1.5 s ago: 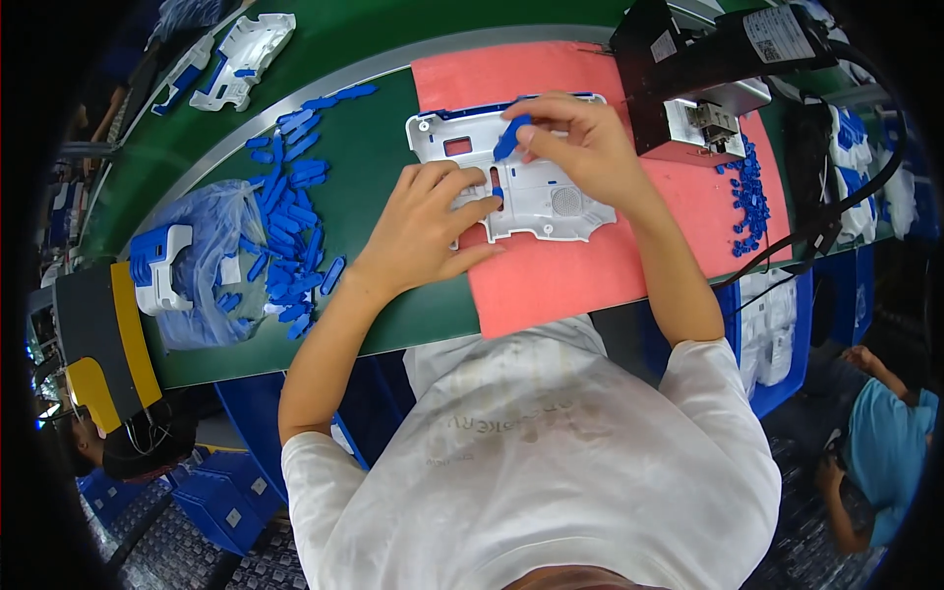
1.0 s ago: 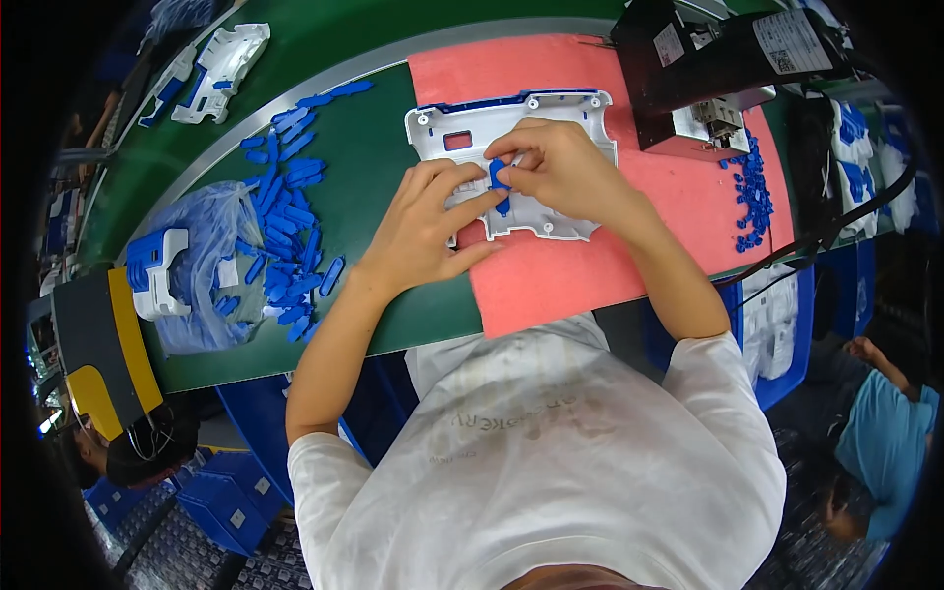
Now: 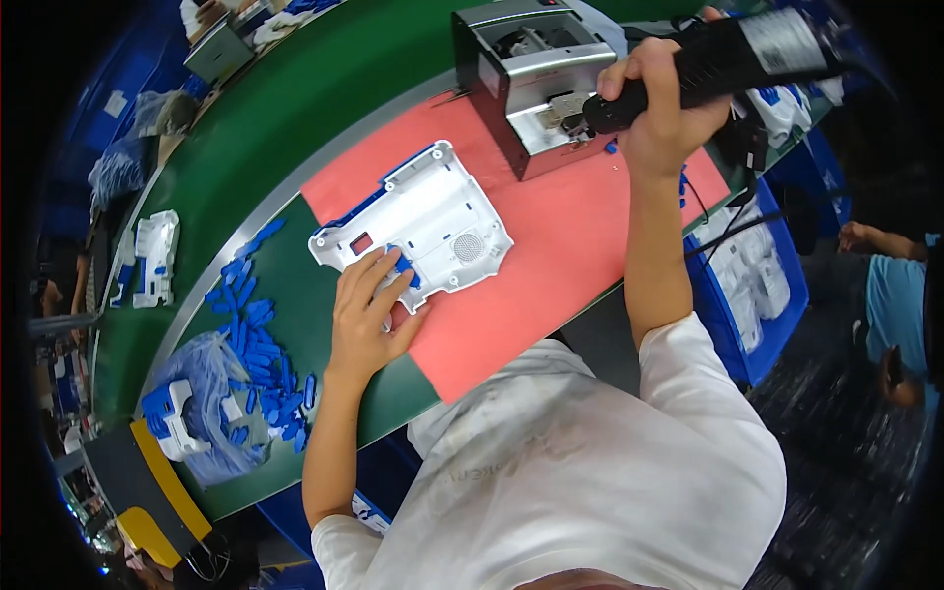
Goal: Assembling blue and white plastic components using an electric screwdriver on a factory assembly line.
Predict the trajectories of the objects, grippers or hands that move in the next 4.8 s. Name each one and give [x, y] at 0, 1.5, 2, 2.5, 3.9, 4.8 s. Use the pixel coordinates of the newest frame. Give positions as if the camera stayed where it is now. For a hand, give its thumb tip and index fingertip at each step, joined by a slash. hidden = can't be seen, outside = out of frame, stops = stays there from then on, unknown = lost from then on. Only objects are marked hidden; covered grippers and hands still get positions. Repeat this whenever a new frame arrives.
flat blue plastic strip: [406, 267] [434, 230] [433, 231] [427, 237] [431, 229] [429, 236]
black electric screwdriver: [708, 66] [398, 116] [431, 106] [681, 58] [444, 142] [529, 129]
left hand: [419, 307]/[408, 277] [443, 274]/[433, 243] [441, 274]/[430, 243] stops
right hand: [640, 48]/[682, 17] [359, 164]/[368, 121] [393, 139]/[403, 142] [613, 49]/[655, 9] [397, 178]/[410, 154] [447, 150]/[453, 139]

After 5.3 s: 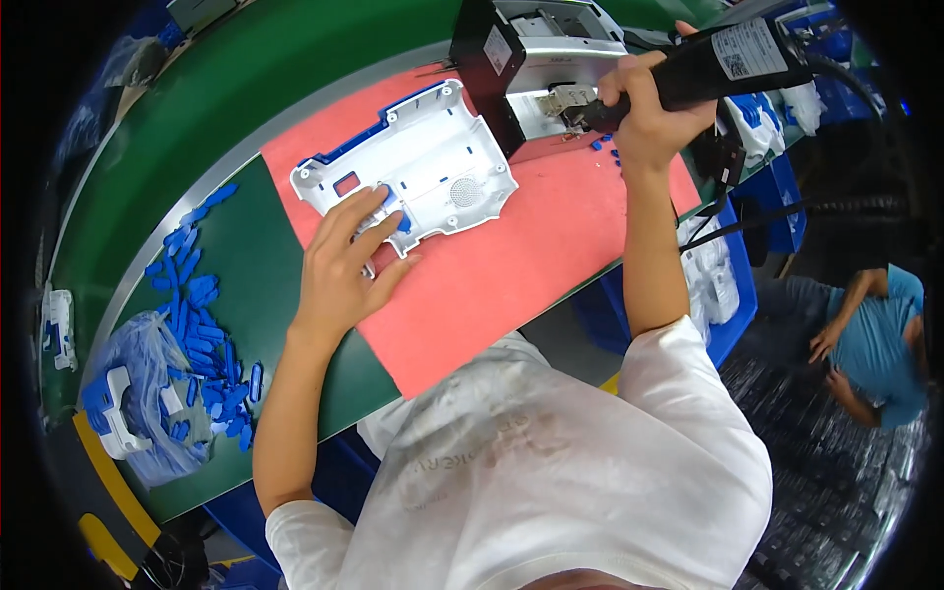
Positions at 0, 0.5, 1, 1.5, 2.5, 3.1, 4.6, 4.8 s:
black electric screwdriver: [693, 71] [436, 93] [408, 117] [444, 109] [477, 104] [443, 161] [451, 182] [469, 174]
left hand: [404, 256]/[395, 218] [412, 257]/[392, 195] [414, 258]/[391, 199] [413, 255]/[391, 198] [417, 253]/[407, 204] [414, 256]/[409, 222] [419, 245]/[398, 187] [415, 242]/[394, 184]
right hand: [627, 58]/[671, 28] [374, 130]/[402, 94] [370, 150]/[388, 80] [389, 138]/[433, 61] [407, 144]/[447, 51] [388, 186]/[407, 128] [397, 206]/[408, 139] [426, 165]/[438, 152]

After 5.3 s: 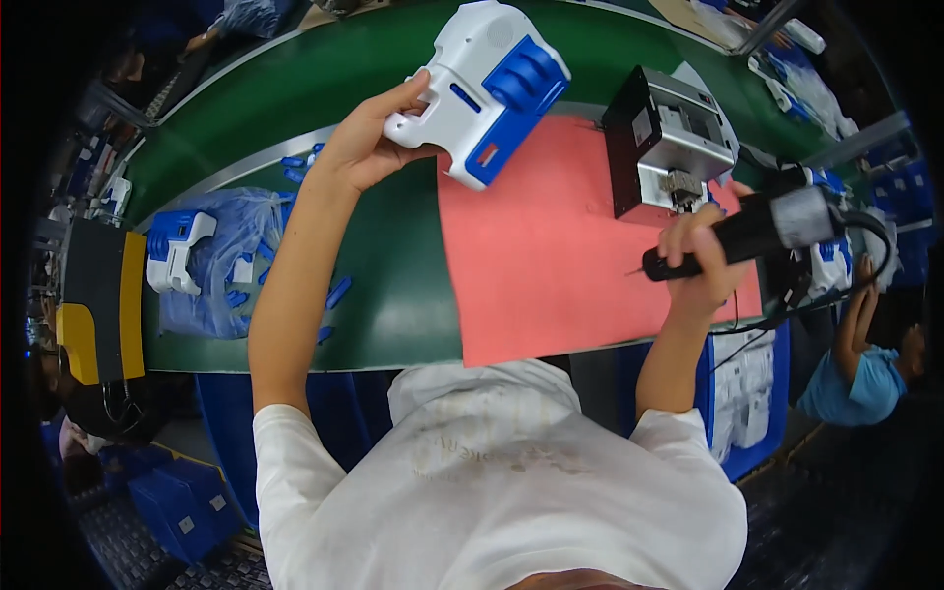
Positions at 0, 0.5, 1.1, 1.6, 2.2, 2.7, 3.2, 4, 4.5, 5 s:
white and blue plastic housing shell: [484, 94] [481, 40] [439, 59] stops
black electric screwdriver: [745, 236] [733, 199] [733, 200] [702, 158] stops
white and blue plastic housing shell: [177, 251] [177, 251] [171, 249] [144, 240] [517, 212] [506, 205] stops
flat blue plastic strip: [338, 292] [338, 292] [338, 292] [338, 292] [338, 292] [338, 292] [378, 281] [476, 233] [493, 246] [491, 238]
small blue plastic button: hidden hidden hidden hidden [688, 232] [700, 262] [492, 230] hidden hidden hidden
left hand: [426, 72]/[444, 93] [479, 74]/[458, 63] [208, 227]/[182, 192] [153, 284]/[132, 248] [470, 248]/[469, 230] [369, 287]/[359, 265] [372, 284]/[374, 271] [466, 230]/[487, 207] [466, 276]/[473, 241] [479, 289]/[492, 253]
right hand: [699, 232]/[732, 175] [664, 215]/[684, 201] [683, 233]/[714, 202] [694, 212]/[700, 198] [694, 239]/[701, 228] [691, 268]/[689, 251] [502, 234]/[499, 221] [490, 217]/[478, 187] [487, 232]/[490, 221] [574, 189]/[605, 176]

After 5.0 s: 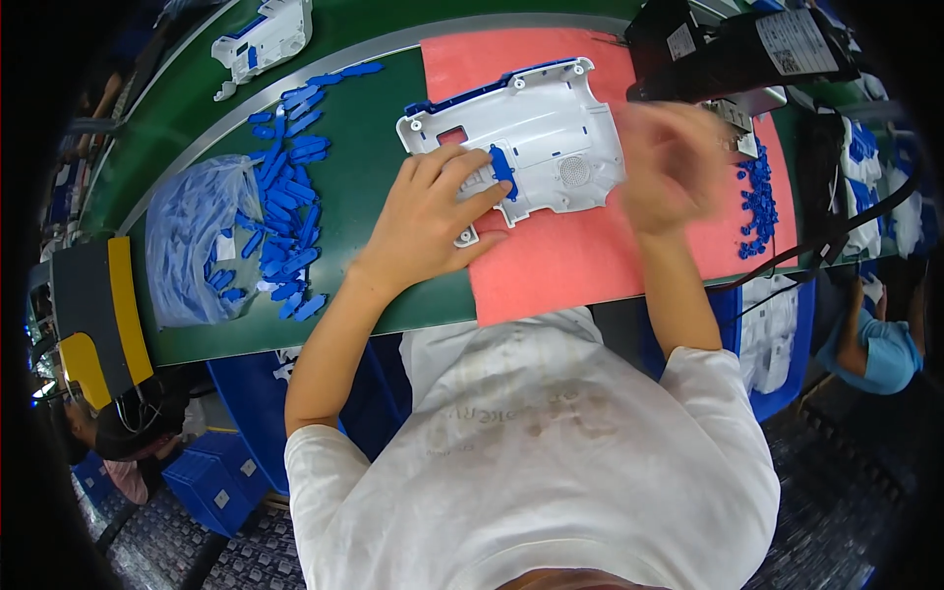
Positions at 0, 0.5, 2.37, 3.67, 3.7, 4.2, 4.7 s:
black electric screwdriver: [737, 59] [854, 197] [656, 37] [650, 33] [643, 30] [599, 57] [694, 43]
flat blue plastic strip: [503, 173] [511, 160] hidden [547, 146] [545, 143] [543, 141] [547, 128]
left hand: [491, 232]/[504, 191] [492, 202]/[524, 168] unknown
right hand: [609, 118]/[651, 104] [825, 137]/[884, 153] [555, 35]/outside [537, 50]/outside [533, 44]/outside [524, 40]/outside [702, 10]/[671, 25]

